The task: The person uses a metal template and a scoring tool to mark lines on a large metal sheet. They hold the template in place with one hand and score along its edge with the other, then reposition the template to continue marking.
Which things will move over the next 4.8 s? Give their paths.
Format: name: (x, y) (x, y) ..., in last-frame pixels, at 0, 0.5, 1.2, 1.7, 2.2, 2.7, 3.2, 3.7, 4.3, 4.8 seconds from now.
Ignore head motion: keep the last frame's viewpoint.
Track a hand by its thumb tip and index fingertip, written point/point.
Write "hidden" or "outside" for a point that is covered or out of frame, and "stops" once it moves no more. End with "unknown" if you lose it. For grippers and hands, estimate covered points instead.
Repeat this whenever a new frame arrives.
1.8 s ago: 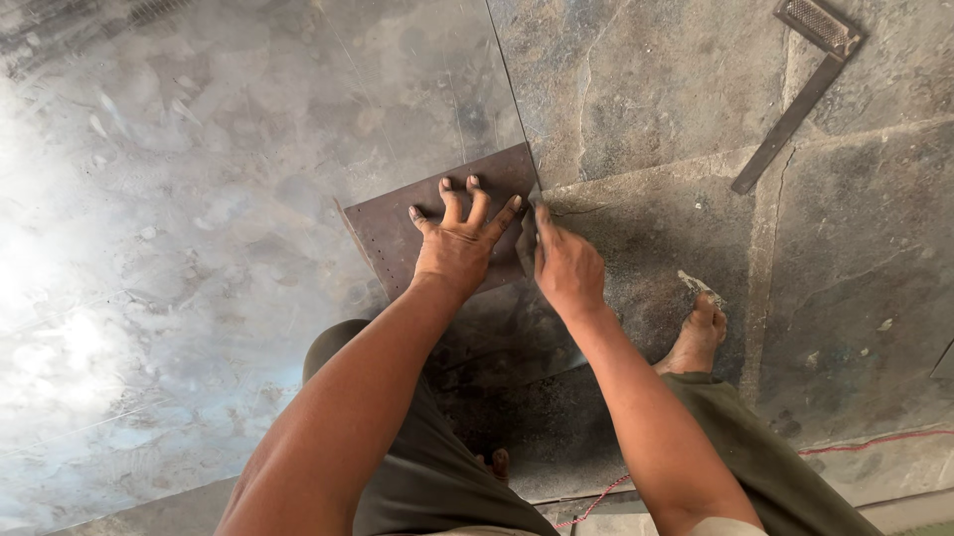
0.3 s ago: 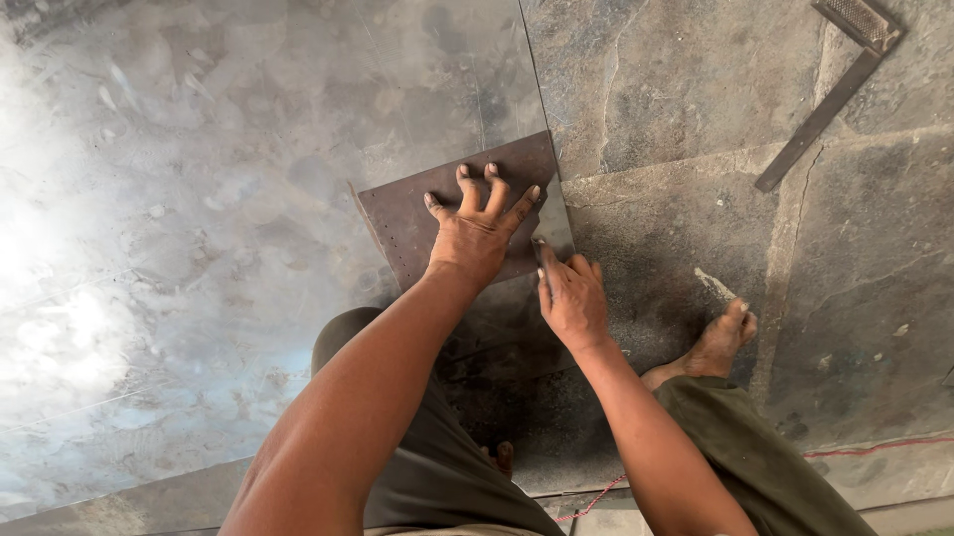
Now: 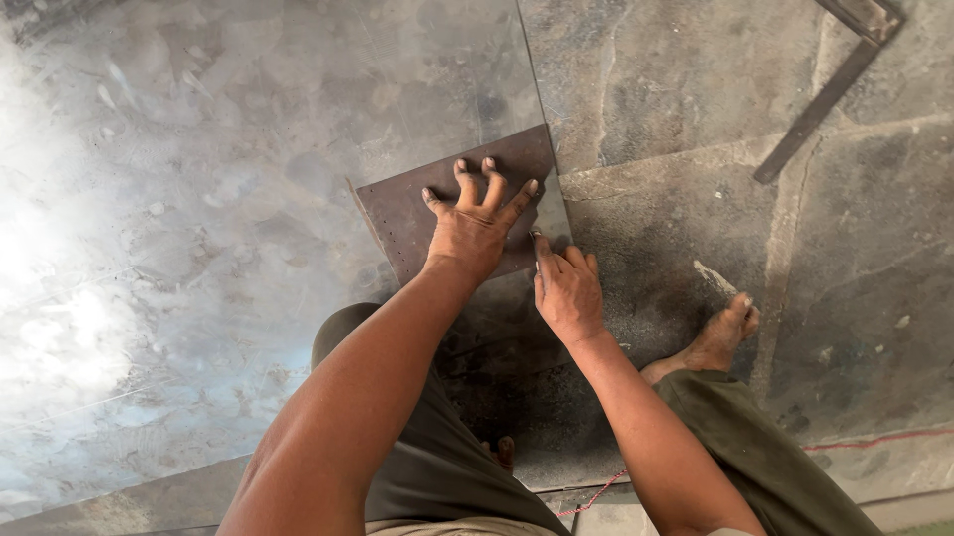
rusty brown metal template plate: (453, 213) (452, 207) (453, 201) (454, 201) (457, 197) (461, 198) stops
small flat metal scoring tool: (538, 250) (549, 274) (540, 229) (536, 237) (556, 231) (572, 191) (556, 197) (559, 207) (578, 178) (585, 179)
left hand: (502, 237)/(534, 183) (494, 228)/(533, 173) (513, 232)/(539, 172) (510, 241)/(537, 173) (503, 225)/(540, 170) (508, 220)/(546, 165) (510, 224)/(543, 166) (507, 227)/(546, 170) (508, 222)/(550, 165) (510, 217)/(554, 163)
right hand: (539, 270)/(539, 234) (554, 293)/(553, 262) (531, 235)/(549, 208) (524, 250)/(538, 222) (545, 228)/(543, 228) (567, 191)/(575, 170) (547, 210)/(562, 183) (559, 209)/(563, 196) (576, 187)/(580, 163) (581, 193)/(587, 169)

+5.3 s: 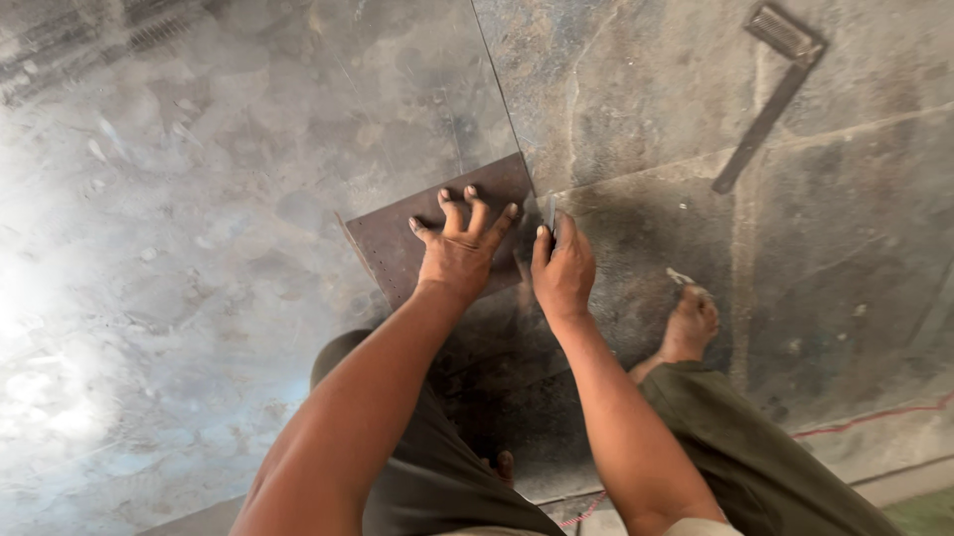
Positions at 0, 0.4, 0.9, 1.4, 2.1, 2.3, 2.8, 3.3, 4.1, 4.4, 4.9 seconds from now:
rusty brown metal template plate: (441, 237) (463, 275) (509, 373) (505, 383) (497, 364) (500, 376) (537, 356) (516, 360) (517, 365) stops
small flat metal scoring tool: (552, 223) (602, 301) (587, 321) (571, 342) (550, 328) (614, 380) (646, 352) (598, 361) (623, 368) stops
left hand: (482, 257)/(515, 206) (507, 332)/(536, 252) (481, 371)/(457, 281) (422, 388)/(347, 297) (450, 424)/(438, 399) (445, 431)/(427, 421) (438, 423)/(424, 397) (474, 422)/(468, 383) (469, 426)/(460, 390) (467, 431)/(455, 392) (468, 447)/(451, 397)
right hand: (539, 225)/(554, 206) (592, 302)/(605, 289) (561, 358)/(616, 302) (541, 355)/(569, 320) (534, 355)/(541, 325) (586, 396)/(609, 382) (664, 358)/(644, 348) (591, 366)/(603, 348) (609, 379)/(602, 357) (605, 380)/(603, 356) (605, 385)/(602, 360)

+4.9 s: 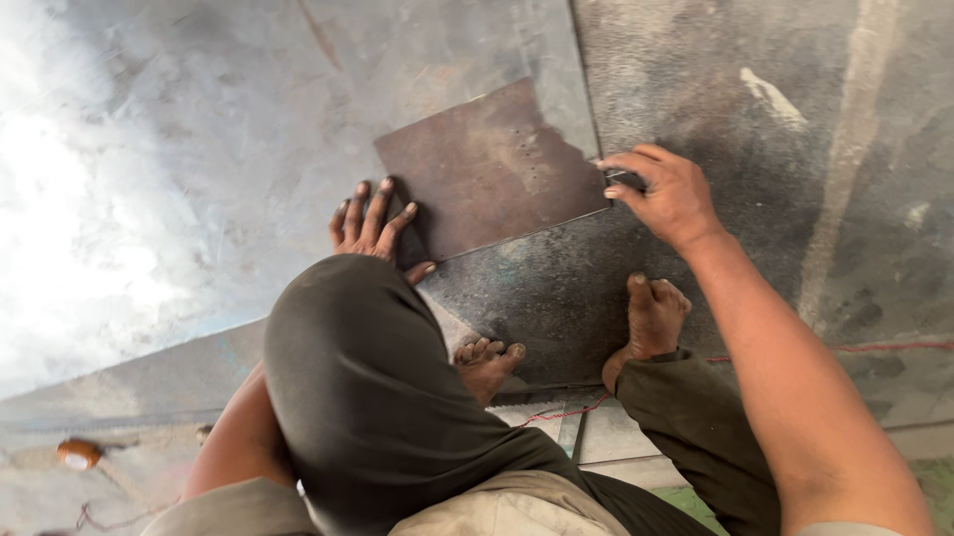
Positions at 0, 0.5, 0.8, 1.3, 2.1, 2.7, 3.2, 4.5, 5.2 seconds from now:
small flat metal scoring tool: (623, 180) (619, 180) (620, 180) (619, 182) (620, 183) (616, 202) (616, 198) (580, 267) (578, 266)
right hand: (603, 198)/(604, 167) (602, 198)/(598, 164) (605, 196)/(598, 164) (607, 198)/(598, 167) (604, 198)/(598, 170) (608, 223)/(596, 175) (606, 221)/(594, 176) (576, 264)/(589, 216) (577, 259)/(586, 215)

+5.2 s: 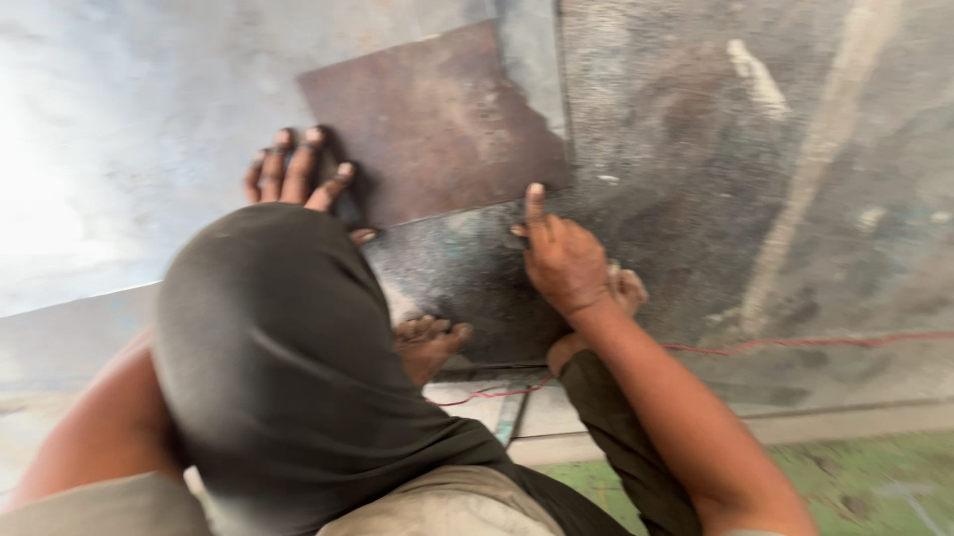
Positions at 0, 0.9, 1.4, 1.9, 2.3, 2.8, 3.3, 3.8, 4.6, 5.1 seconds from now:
small flat metal scoring tool: (525, 238) (520, 240) (519, 242) (518, 242) (506, 255) (499, 261) (496, 259) stops
left hand: (372, 237)/(348, 171) (361, 235)/(341, 172) (354, 228)/(337, 173) (358, 236)/(333, 174) (356, 242)/(332, 174) (355, 240)/(332, 173) (353, 239)/(332, 174) (352, 237)/(332, 173) (360, 236)/(341, 175) (363, 237)/(344, 172)
right hand: (525, 231)/(538, 182) (516, 230)/(529, 184) (513, 233)/(529, 184) (514, 232)/(530, 186) (520, 241)/(511, 197) (511, 246)/(508, 206) (511, 247)/(504, 203) (511, 245)/(503, 200) (510, 239)/(509, 197) (514, 238)/(510, 197)

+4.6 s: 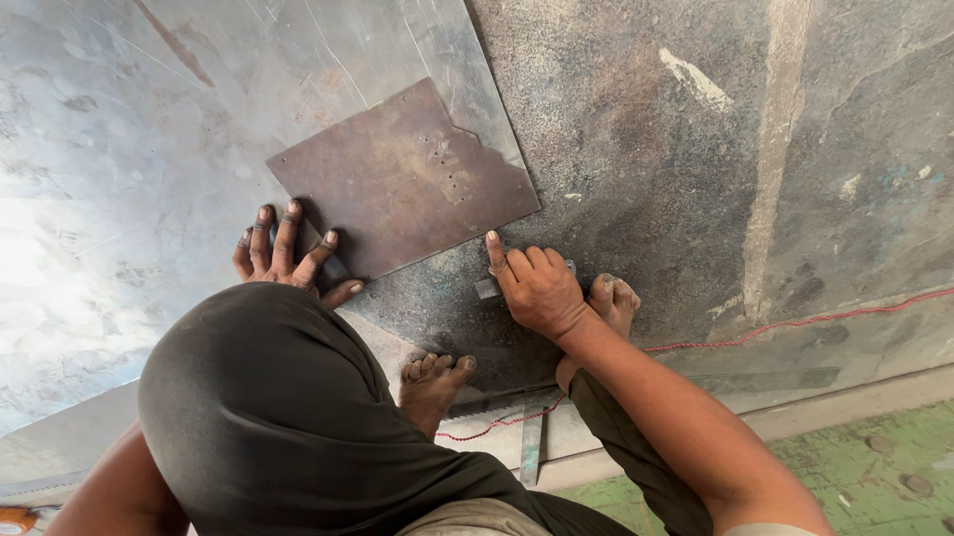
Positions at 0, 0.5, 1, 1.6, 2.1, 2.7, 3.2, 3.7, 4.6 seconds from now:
small flat metal scoring tool: (495, 284) (494, 284) (494, 286) (482, 295) (477, 295) (476, 299) (473, 298) (477, 293) (471, 243)
right hand: (501, 269)/(492, 230) (505, 268)/(494, 230) (499, 268)/(493, 231) (500, 282)/(470, 246) (494, 286)/(465, 249) (493, 287)/(464, 252) (492, 290)/(462, 253) (494, 284)/(466, 247) (468, 230)/(472, 186)

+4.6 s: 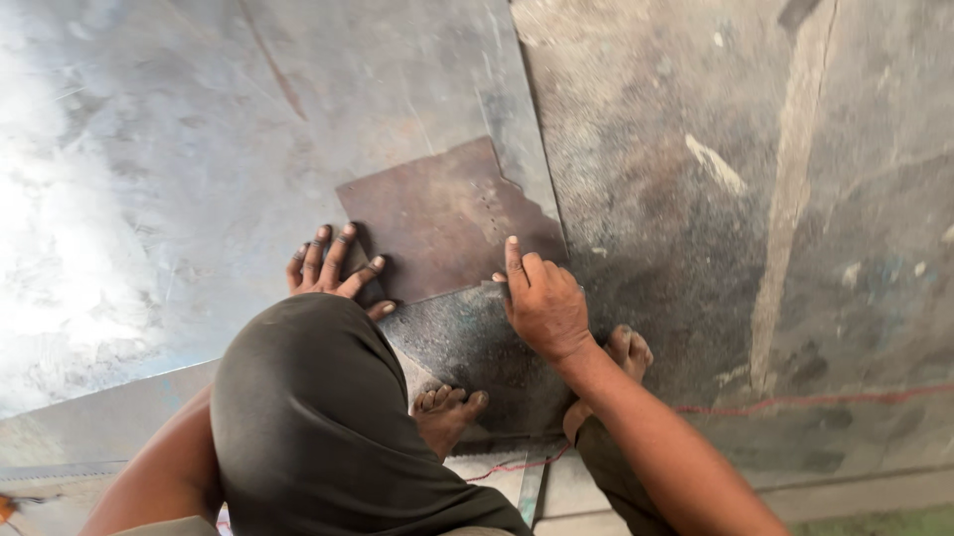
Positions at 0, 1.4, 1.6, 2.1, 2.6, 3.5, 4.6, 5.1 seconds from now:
small flat metal scoring tool: (504, 289) (502, 306) (499, 306) (490, 306) (487, 307) hidden hidden hidden
right hand: (502, 277)/(512, 238) (519, 298)/(499, 255) (519, 298)/(499, 255) (512, 302)/(492, 258) (508, 296)/(488, 257) stops

